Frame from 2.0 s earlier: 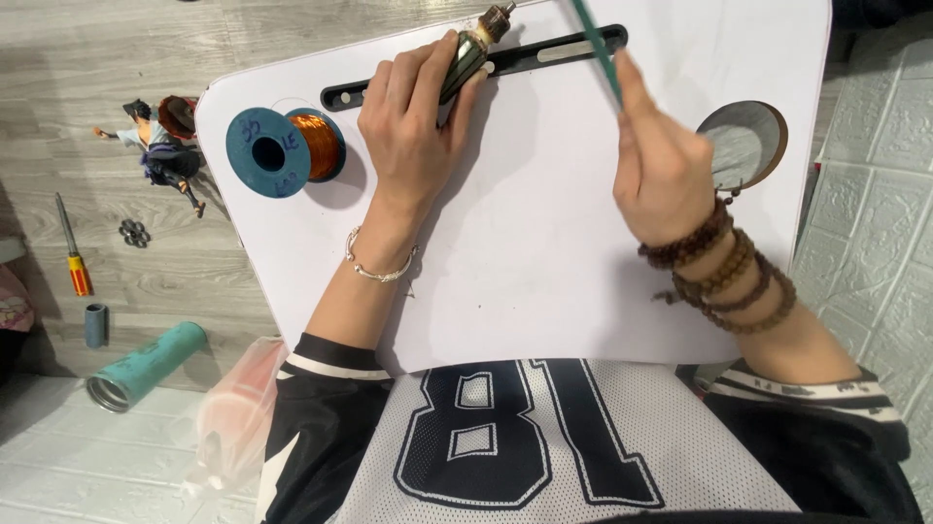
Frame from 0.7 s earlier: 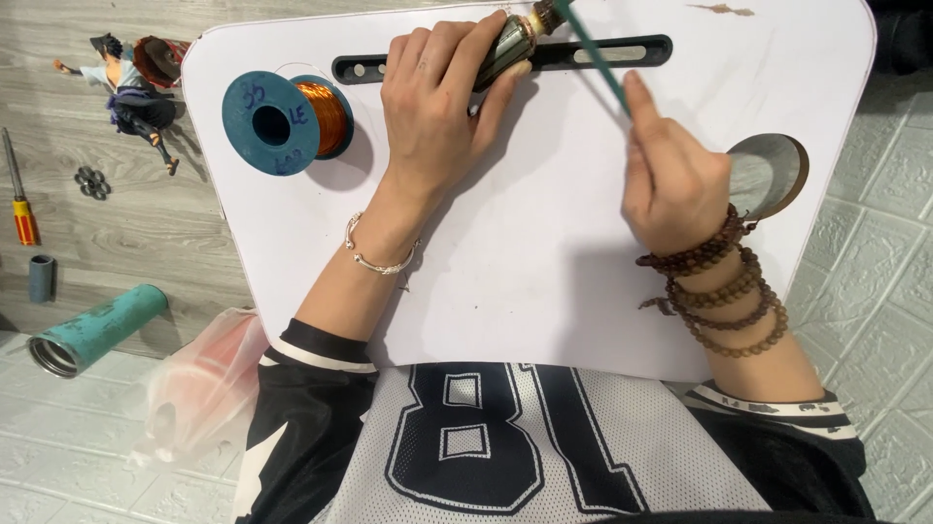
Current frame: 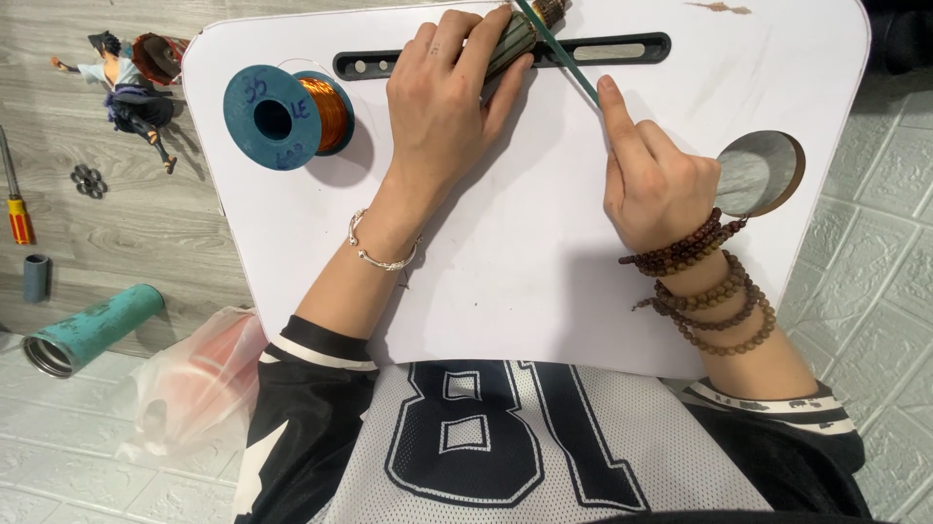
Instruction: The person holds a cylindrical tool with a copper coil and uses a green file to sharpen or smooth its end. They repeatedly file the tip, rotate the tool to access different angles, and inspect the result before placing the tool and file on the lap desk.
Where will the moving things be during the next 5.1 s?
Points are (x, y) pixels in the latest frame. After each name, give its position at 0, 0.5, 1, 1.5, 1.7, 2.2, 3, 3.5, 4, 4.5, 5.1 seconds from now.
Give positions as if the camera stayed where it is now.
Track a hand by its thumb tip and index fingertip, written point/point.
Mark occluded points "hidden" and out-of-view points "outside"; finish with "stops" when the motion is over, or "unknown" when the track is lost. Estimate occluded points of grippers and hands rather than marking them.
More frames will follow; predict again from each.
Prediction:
green file (thin saw blade): (558, 51) (560, 52) (562, 52) (555, 45) (559, 46) (548, 37) (572, 77) (533, 19) (571, 71) (538, 23) (597, 69)
right hand: (624, 123)/(609, 74) (623, 123)/(611, 74) (622, 124)/(612, 73) (621, 130)/(604, 69) (618, 137)/(603, 73) (599, 122)/(587, 61) (634, 174)/(626, 126) (593, 95)/(565, 24) (636, 171)/(626, 122) (607, 113)/(581, 44) (651, 168)/(654, 121)

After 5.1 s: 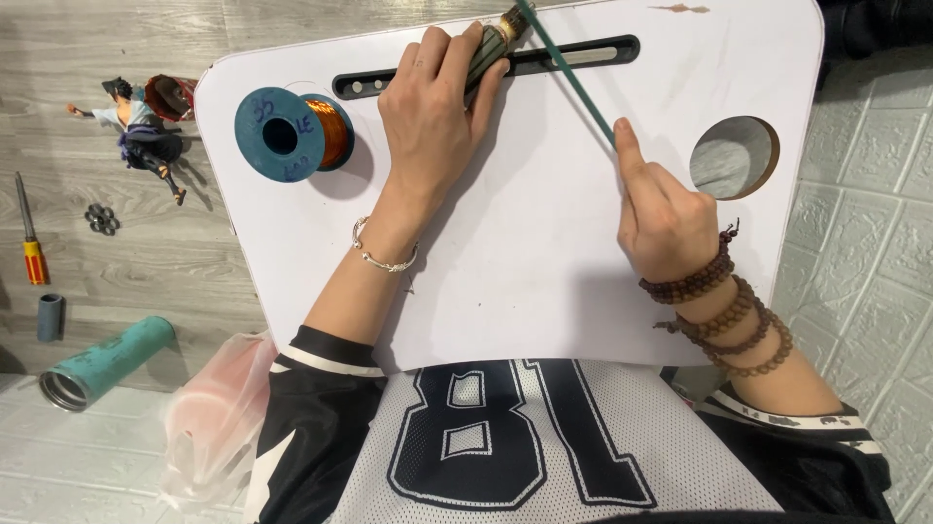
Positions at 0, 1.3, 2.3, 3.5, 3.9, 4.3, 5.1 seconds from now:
green file (thin saw blade): (569, 74) (532, 79) (493, 26) (518, 65) (543, 92) (481, 28) (511, 64)
right hand: (628, 161)/(624, 117) (600, 160)/(573, 109) (552, 90)/(518, 22) (586, 136)/(551, 81) (614, 175)/(589, 126) (542, 89)/(509, 21) (581, 136)/(548, 79)

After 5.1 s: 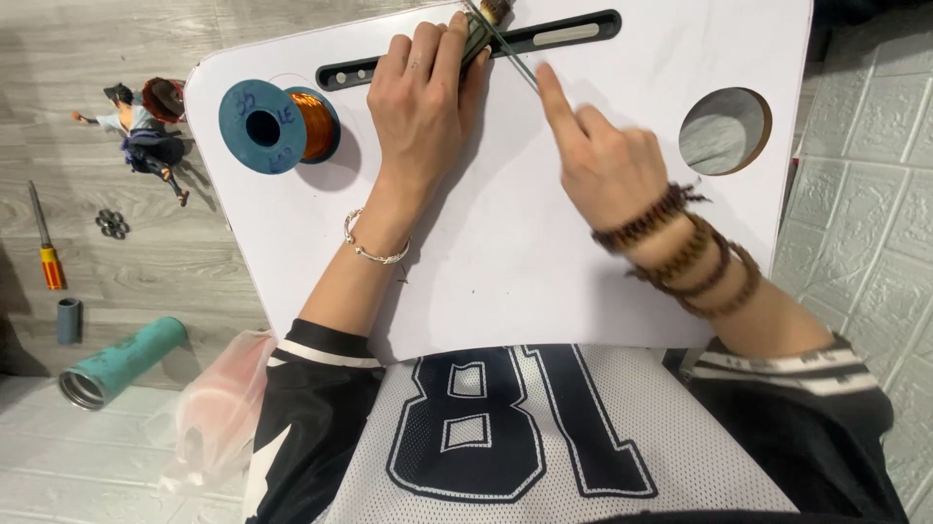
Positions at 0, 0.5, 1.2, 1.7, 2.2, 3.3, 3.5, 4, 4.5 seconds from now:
cylindrical motor armature with copper end: (475, 41) (472, 38) (466, 38) (469, 43) (472, 46) (490, 92) (487, 93) (474, 81) (477, 77)
green file (thin saw blade): (506, 47) (508, 41) (496, 32) (517, 50) (594, 43) (597, 39) stops
left hand: (482, 42)/(460, 9) (485, 35)/(462, 12) (476, 39)/(455, 9) (481, 44)/(457, 18) (485, 44)/(464, 17) (510, 105)/(485, 72) (509, 104)/(484, 71) (498, 92)/(469, 56) (500, 87)/(473, 53)
right hand: (580, 120)/(544, 61) (575, 101)/(543, 45) (574, 95)/(532, 32) (589, 102)/(558, 54) (636, 102)/(622, 41) (619, 75)/(607, 36) stops

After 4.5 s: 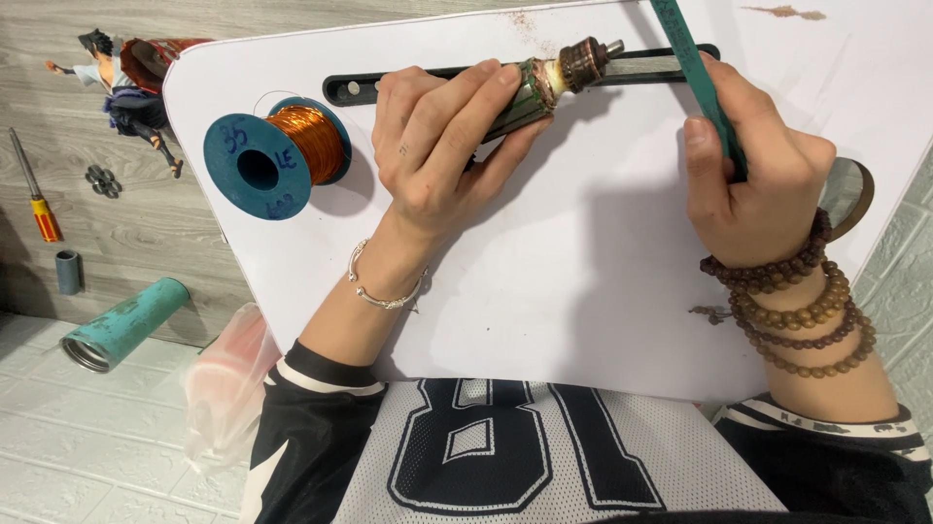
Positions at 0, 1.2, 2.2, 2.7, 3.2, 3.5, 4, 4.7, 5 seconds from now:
cylindrical motor armature with copper end: (518, 102) (529, 109) (528, 66) (531, 60) (531, 49) stops
green file (thin saw blade): (690, 61) (691, 65) (602, 83) (586, 78) (584, 73) (583, 74) (578, 73) (581, 67) (566, 33)
left hand: (545, 110)/(517, 79) (556, 124)/(526, 89) (547, 81)/(526, 34) (546, 67)/(531, 26) (547, 56)/(526, 12) (549, 57)/(525, 7) (543, 57)/(518, 11) (547, 55)/(522, 14) (550, 62)/(526, 16)
right hand: (698, 111)/(702, 56) (701, 114)/(702, 60) (652, 165)/(638, 96) (632, 166)/(618, 97) (629, 170)/(622, 103) (625, 175)/(617, 108) (610, 169)/(611, 101) (624, 173)/(616, 107) (599, 116)/(596, 45)

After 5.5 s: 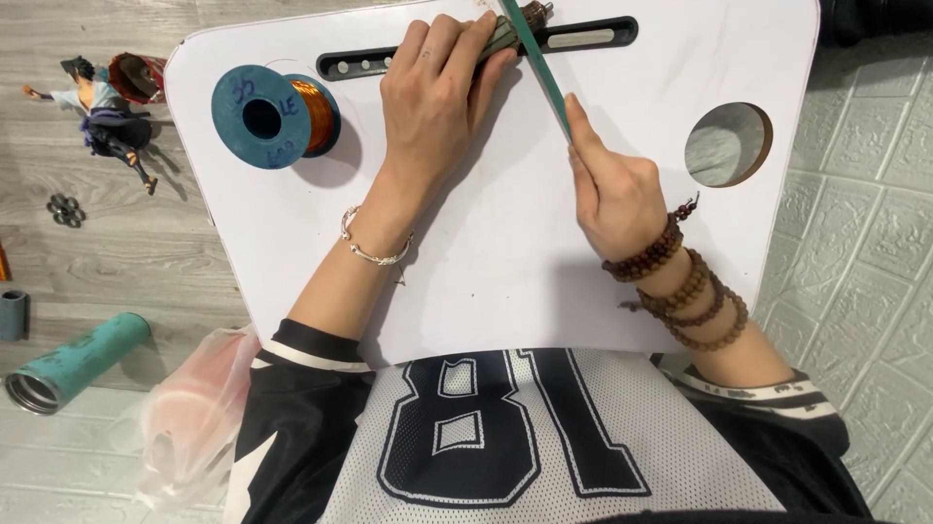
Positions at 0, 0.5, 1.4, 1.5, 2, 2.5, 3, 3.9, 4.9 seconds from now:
green file (thin saw blade): (536, 63) (525, 38) (532, 50) (534, 54) (514, 16) (528, 40) (532, 53) (539, 66) (539, 55)
right hand: (578, 149)/(571, 94) (551, 100)/(544, 40) (572, 146)/(566, 88) (574, 149)/(567, 91) (543, 83)/(537, 19) (556, 102)/(550, 45) (570, 125)/(556, 66) (585, 156)/(567, 101) (573, 145)/(567, 86)

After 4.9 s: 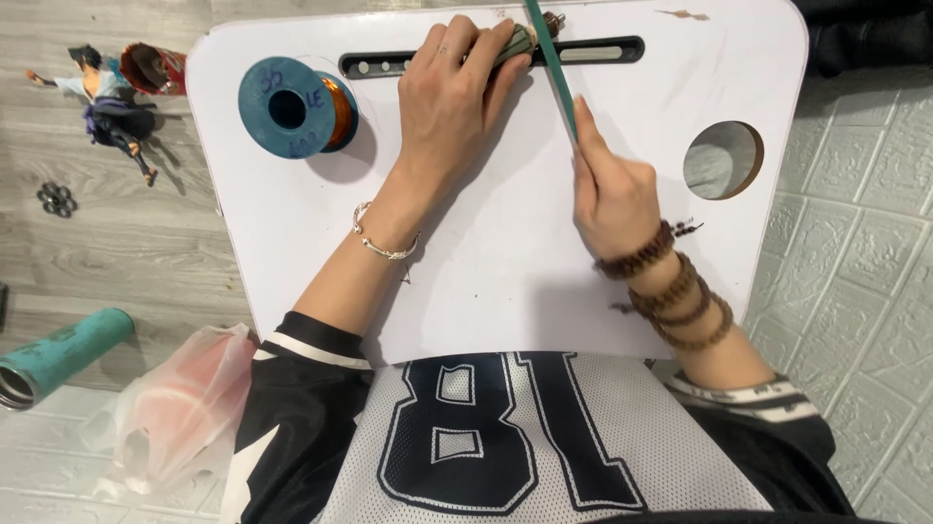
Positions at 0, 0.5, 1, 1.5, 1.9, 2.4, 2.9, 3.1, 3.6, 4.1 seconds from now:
cylindrical motor armature with copper end: (515, 45) (510, 43) (516, 50) (513, 46) (508, 45) (505, 47) (506, 56) (511, 53) (501, 87) (495, 63)
green file (thin saw blade): (554, 65) (526, 22) (556, 77) (524, 19) (518, 26) (538, 64) (661, 81) (671, 76) (634, 78) (634, 97)
left hand: (527, 52)/(512, 19) (523, 50)/(509, 19) (528, 52)/(513, 24) (521, 51)/(512, 23) (519, 53)/(505, 21) (519, 48)/(504, 22) (528, 69)/(507, 22) (526, 61)/(513, 19) (515, 98)/(504, 68) (511, 75)/(503, 36)
right hand: (582, 152)/(581, 95) (550, 70)/(539, 9) (591, 177)/(591, 123) (549, 99)/(550, 31) (541, 93)/(542, 20) (574, 162)/(574, 103) (669, 161)/(691, 107) (674, 151)/(693, 97) (648, 157)/(662, 106) (649, 180)/(661, 132)

